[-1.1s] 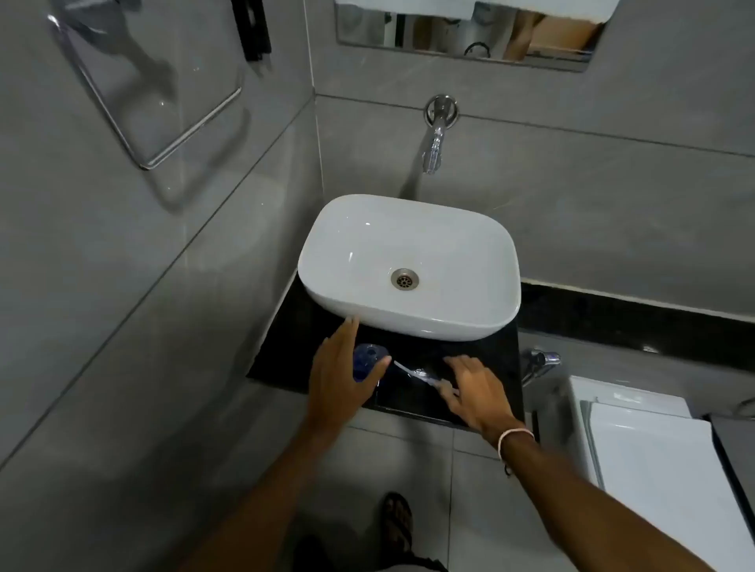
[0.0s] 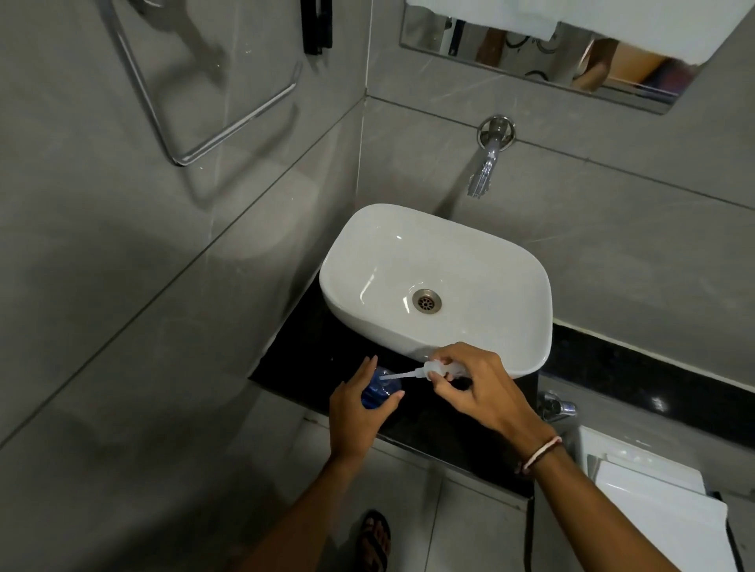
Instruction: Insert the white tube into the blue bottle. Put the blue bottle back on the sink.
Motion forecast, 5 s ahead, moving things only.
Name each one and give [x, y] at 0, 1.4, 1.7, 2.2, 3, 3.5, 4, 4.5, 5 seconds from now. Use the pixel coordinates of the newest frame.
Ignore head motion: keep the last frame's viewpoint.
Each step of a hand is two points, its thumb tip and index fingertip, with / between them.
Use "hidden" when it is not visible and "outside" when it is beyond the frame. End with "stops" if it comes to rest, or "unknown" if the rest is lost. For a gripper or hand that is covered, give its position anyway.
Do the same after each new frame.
blue bottle: [379, 389] [376, 393] [376, 394] [375, 393] [375, 396] [374, 397] [377, 392] [377, 393] [359, 383]
white pump head with tube: [431, 370] [386, 374] [388, 377] [387, 376] [386, 377] [386, 377] [385, 376] [382, 375] [365, 369]
left hand: [402, 397]/[375, 361] [395, 396]/[370, 362] [395, 399]/[370, 362] [393, 401]/[369, 362] [388, 402]/[372, 364] [388, 403]/[372, 366] [399, 400]/[372, 366] [393, 405]/[373, 367] [375, 393]/[350, 358]
right hand: [428, 372]/[426, 358] [386, 401]/[392, 381] [381, 392]/[392, 374] [373, 390]/[378, 372] [375, 383]/[376, 369] [376, 382]/[378, 371] [383, 387]/[380, 363] [373, 389]/[382, 362] [377, 371]/[372, 371]

